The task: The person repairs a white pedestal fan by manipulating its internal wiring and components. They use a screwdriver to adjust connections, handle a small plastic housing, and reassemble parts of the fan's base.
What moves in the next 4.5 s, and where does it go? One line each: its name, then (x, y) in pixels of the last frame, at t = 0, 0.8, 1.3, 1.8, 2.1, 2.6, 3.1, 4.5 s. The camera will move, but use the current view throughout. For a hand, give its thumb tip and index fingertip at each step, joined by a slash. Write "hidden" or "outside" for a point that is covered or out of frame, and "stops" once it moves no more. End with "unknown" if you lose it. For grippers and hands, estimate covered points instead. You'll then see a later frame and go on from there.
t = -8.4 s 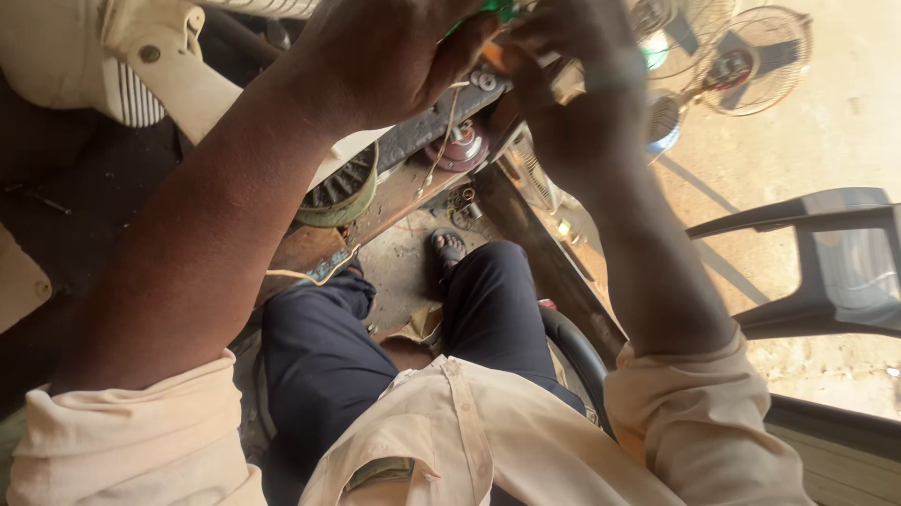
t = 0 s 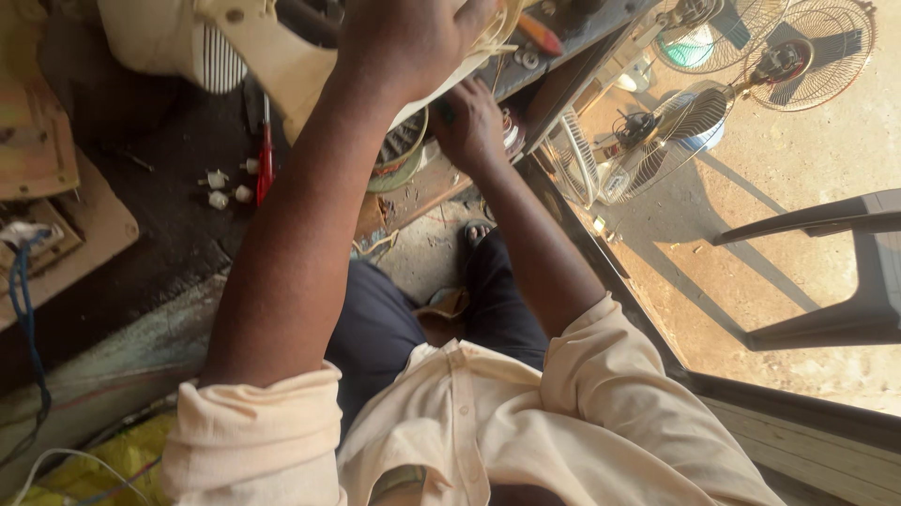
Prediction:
white fan with open base: (359, 77) (409, 63) (432, 58) (459, 25) (471, 12) (477, 15) (484, 17) (394, 73)
cream electrical cord: (496, 59) (496, 59) (495, 57) (537, 33) (552, 22) (547, 35) (552, 38) (510, 43)
left hand: (491, 1)/outside outside outside outside outside outside outside outside
right hand: (430, 111)/(435, 86) (483, 76)/(481, 59) (530, 16)/outside (507, 10)/outside (534, 10)/outside (522, 14)/(503, 9) (520, 14)/(506, 8) (472, 58)/(453, 67)

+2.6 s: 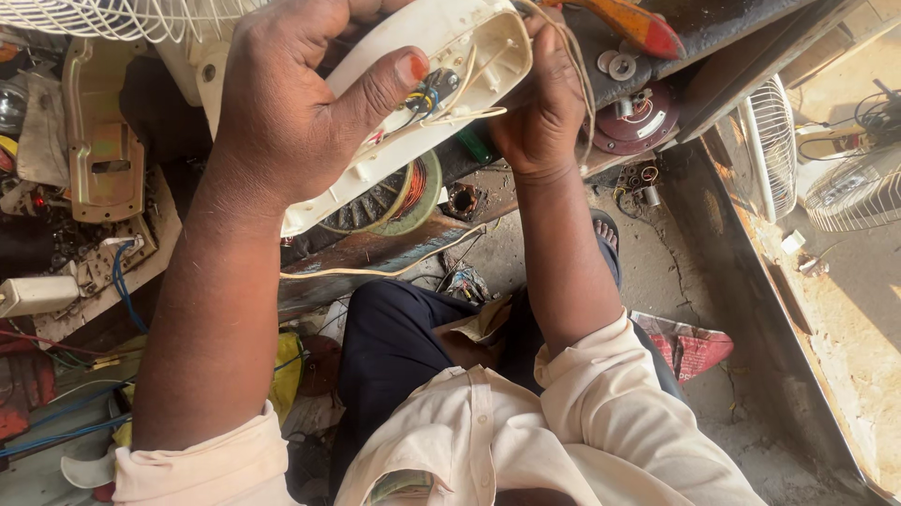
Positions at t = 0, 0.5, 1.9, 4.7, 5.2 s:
white fan with open base: (345, 126) (353, 129) (303, 161) hidden hidden
cream electrical cord: (580, 77) (584, 84) (477, 114) hidden hidden
left hand: (410, 69)/(405, 22) (411, 76)/(410, 35) (393, 78)/(370, 32) unknown
right hand: (555, 39)/(526, 31) (546, 43)/(527, 32) (439, 122)/(420, 128) (416, 134)/(441, 108) unknown

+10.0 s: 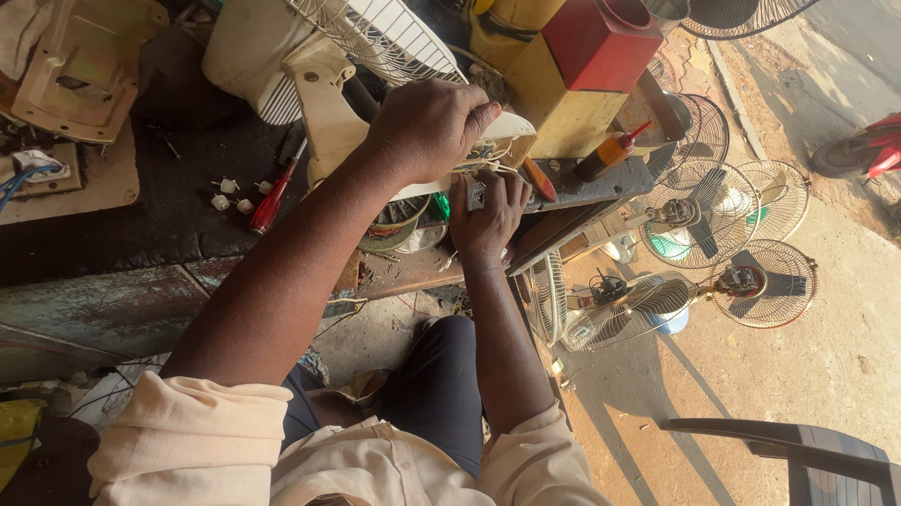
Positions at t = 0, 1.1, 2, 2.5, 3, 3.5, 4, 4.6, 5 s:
white fan with open base: (366, 138) (364, 134) (365, 129) (366, 134) (359, 136) (358, 136) (358, 133) (361, 127) (381, 125)

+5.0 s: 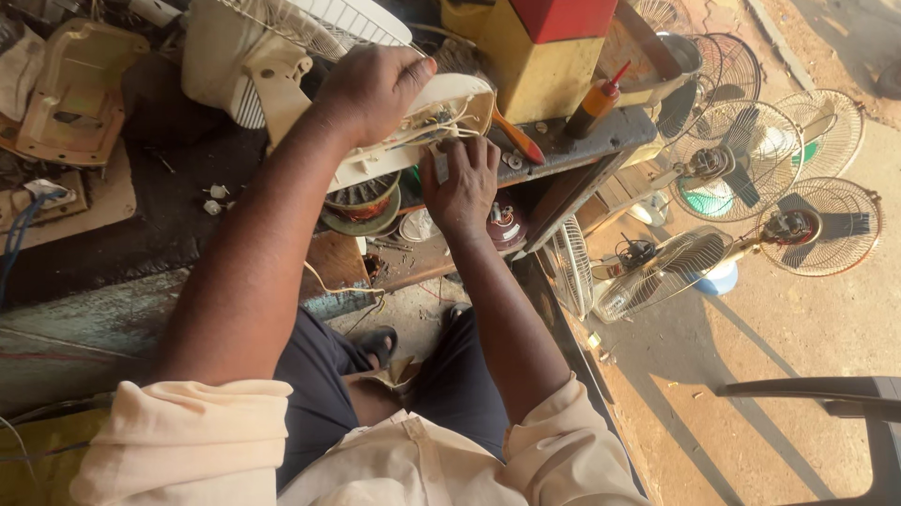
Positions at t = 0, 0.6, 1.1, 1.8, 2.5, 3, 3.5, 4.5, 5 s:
white fan with open base: (331, 115) (316, 117) (318, 127) (307, 121) (290, 124) (369, 128) (335, 148) (354, 121) (362, 129)
left hand: (434, 64)/(416, 80) (429, 71)/(413, 85) (429, 70)/(417, 91) (424, 65)/(416, 85) (425, 71)/(416, 81) (474, 90)/(475, 87) (454, 97)/(450, 80) (451, 120)/(450, 109) (456, 120)/(446, 113)
right hand: (424, 154)/(442, 146) (424, 159)/(438, 149) (422, 161)/(435, 152) (420, 157)/(436, 149) (423, 165)/(440, 156) (449, 160)/(465, 154) (474, 180)/(485, 167) (447, 160)/(462, 145) (448, 157)/(464, 146)

